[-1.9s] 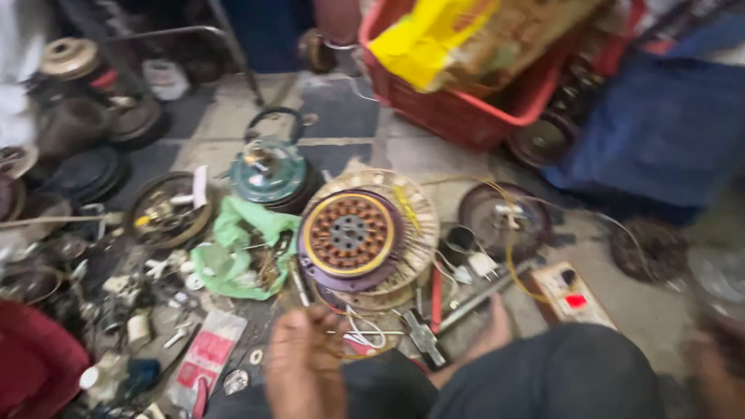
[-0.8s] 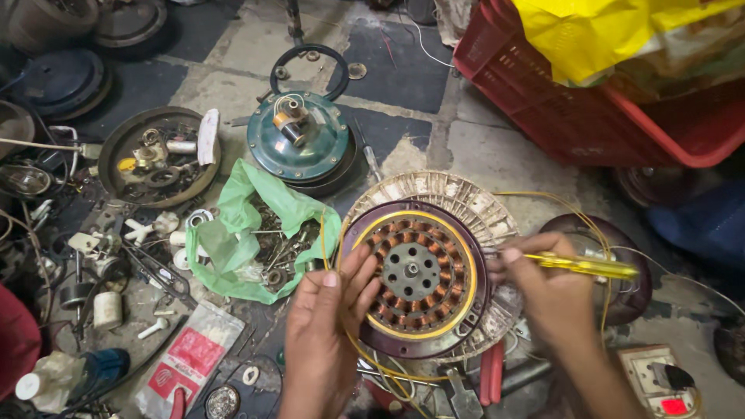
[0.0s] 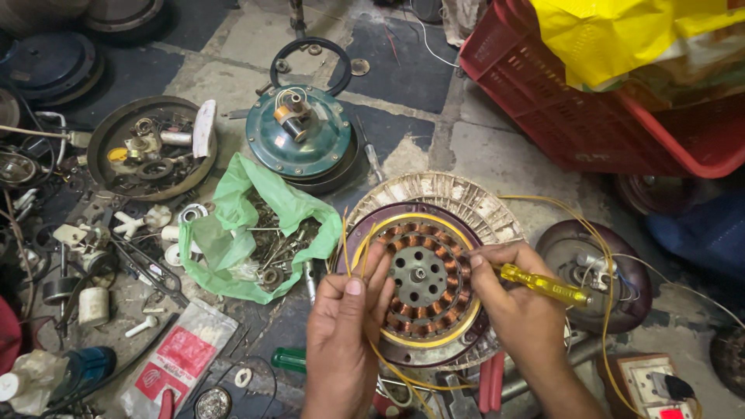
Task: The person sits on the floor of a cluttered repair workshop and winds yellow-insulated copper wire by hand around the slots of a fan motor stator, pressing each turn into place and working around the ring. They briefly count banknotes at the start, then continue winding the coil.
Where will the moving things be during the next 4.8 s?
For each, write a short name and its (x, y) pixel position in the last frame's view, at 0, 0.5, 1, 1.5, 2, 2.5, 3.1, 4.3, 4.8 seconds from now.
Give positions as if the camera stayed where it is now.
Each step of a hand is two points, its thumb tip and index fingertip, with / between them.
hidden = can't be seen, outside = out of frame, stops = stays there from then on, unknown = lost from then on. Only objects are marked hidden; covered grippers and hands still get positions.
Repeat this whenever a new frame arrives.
yellow wire lead: (347, 254) (350, 249) (353, 250) (356, 249) (358, 246) stops
yellow wire lead: (365, 251) (370, 249) (375, 249) (377, 247) stops
left hand: (352, 282)/(362, 282) (355, 278)/(368, 278) (359, 278)/(370, 280) (360, 278)/(374, 279) (362, 277)/(374, 277) (361, 272)/(373, 274) (357, 272)/(368, 275) (359, 271)/(368, 274) (364, 269)/(373, 272)

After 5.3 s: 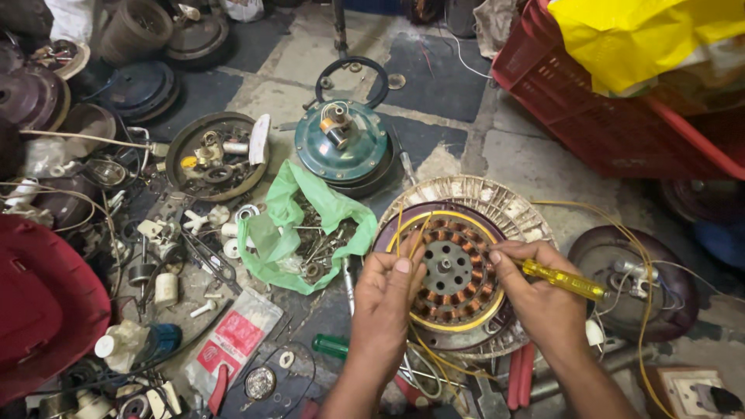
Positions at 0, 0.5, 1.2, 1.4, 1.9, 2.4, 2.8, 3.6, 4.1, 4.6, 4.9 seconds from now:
yellow tester screwdriver: (553, 276) (584, 261) (517, 249) stops
yellow wire lead: (399, 236) (397, 234) (393, 268) (403, 280) (353, 270) (379, 268) (371, 258) (379, 263) (375, 284) stops
yellow wire lead: (418, 239) (414, 238) (417, 271) (437, 283) (587, 245) (567, 238) (561, 236) (562, 244) (550, 246) (543, 258) (528, 259)
left hand: (403, 264)/(410, 268) (401, 263)/(404, 264) (400, 297)/(403, 297) (416, 321)/(416, 321) (350, 299)/(353, 300) (357, 286)/(353, 283) (360, 268)/(355, 261) (360, 281)/(357, 273) (360, 284)/(355, 279) (357, 294)/(351, 290) (355, 293)/(348, 285)
right hand: (497, 259)/(504, 259) (523, 258)/(527, 256) (475, 342)/(476, 318) (436, 376)/(440, 355) (602, 279)/(600, 269) (583, 257)/(584, 252) (577, 253)/(577, 242) (580, 261)/(578, 250) (575, 261)/(578, 259) (566, 270)/(568, 264) (545, 273)/(547, 263)

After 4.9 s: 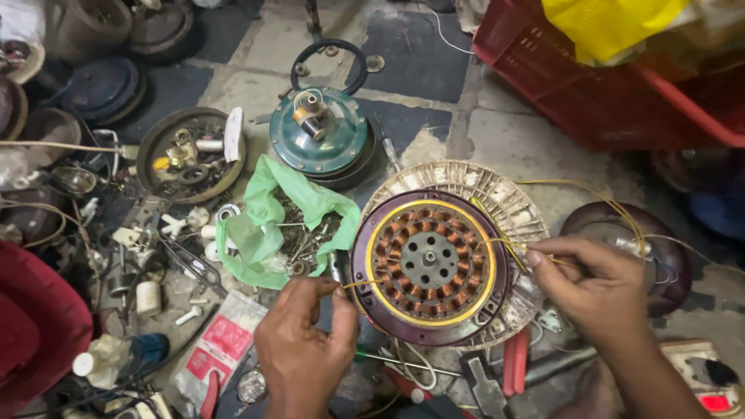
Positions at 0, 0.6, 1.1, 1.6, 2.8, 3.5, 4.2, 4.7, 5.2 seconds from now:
yellow wire lead: (517, 244) (504, 241) (504, 244) (507, 246) (483, 248) (510, 264) stops
right hand: (534, 257)/(536, 246) (521, 256)/(524, 247) (523, 260)/(529, 249) (524, 263)/(527, 251) (492, 257)/(496, 248) (525, 281)/(531, 277) (523, 283)/(531, 275) (523, 283)/(531, 275) (517, 286)/(525, 280)

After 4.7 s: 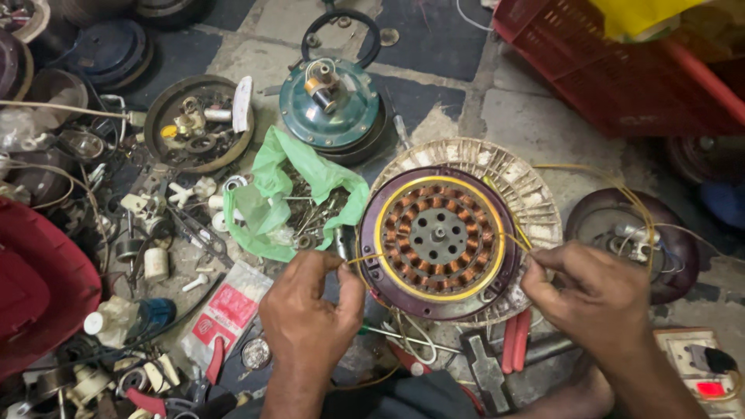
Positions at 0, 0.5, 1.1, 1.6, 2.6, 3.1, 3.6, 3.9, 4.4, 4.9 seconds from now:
yellow wire lead: (518, 242) (515, 246) (515, 265) (516, 261) (515, 258) (515, 259) (520, 243) (518, 241) (515, 241) (516, 255)
right hand: (530, 263)/(539, 255) (524, 266)/(533, 260) (527, 281)/(538, 282) (528, 278)/(540, 278) (531, 275)/(542, 275) (530, 276)/(542, 276) (532, 266)/(542, 264) (527, 262)/(537, 259) (525, 264)/(534, 262) (532, 272)/(542, 270)

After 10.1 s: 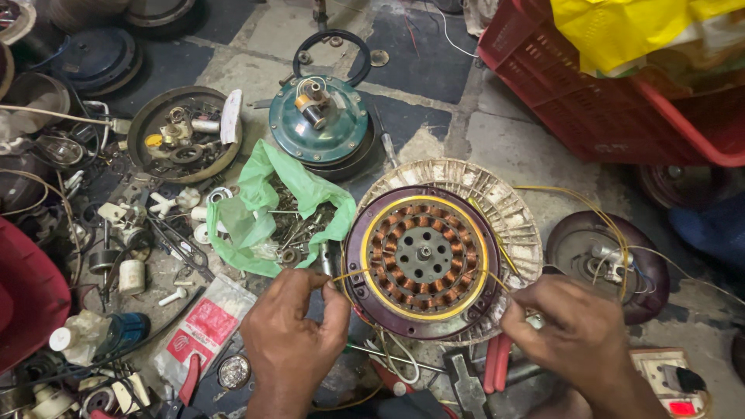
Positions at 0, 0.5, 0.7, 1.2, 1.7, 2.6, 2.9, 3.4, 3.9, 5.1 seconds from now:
left hand: (328, 285)/(321, 284) (327, 285)/(321, 282) (331, 285)/(323, 282) (325, 276)/(323, 265) (318, 264)/(332, 250) stops
right hand: (512, 300)/(522, 303) (514, 298)/(524, 298) (515, 298)/(525, 298) (518, 296)/(526, 287) (517, 294)/(526, 287) (516, 295)/(523, 288) (518, 294)/(524, 288) (517, 293)/(523, 289) (517, 295)/(524, 287) (520, 288)/(527, 279)

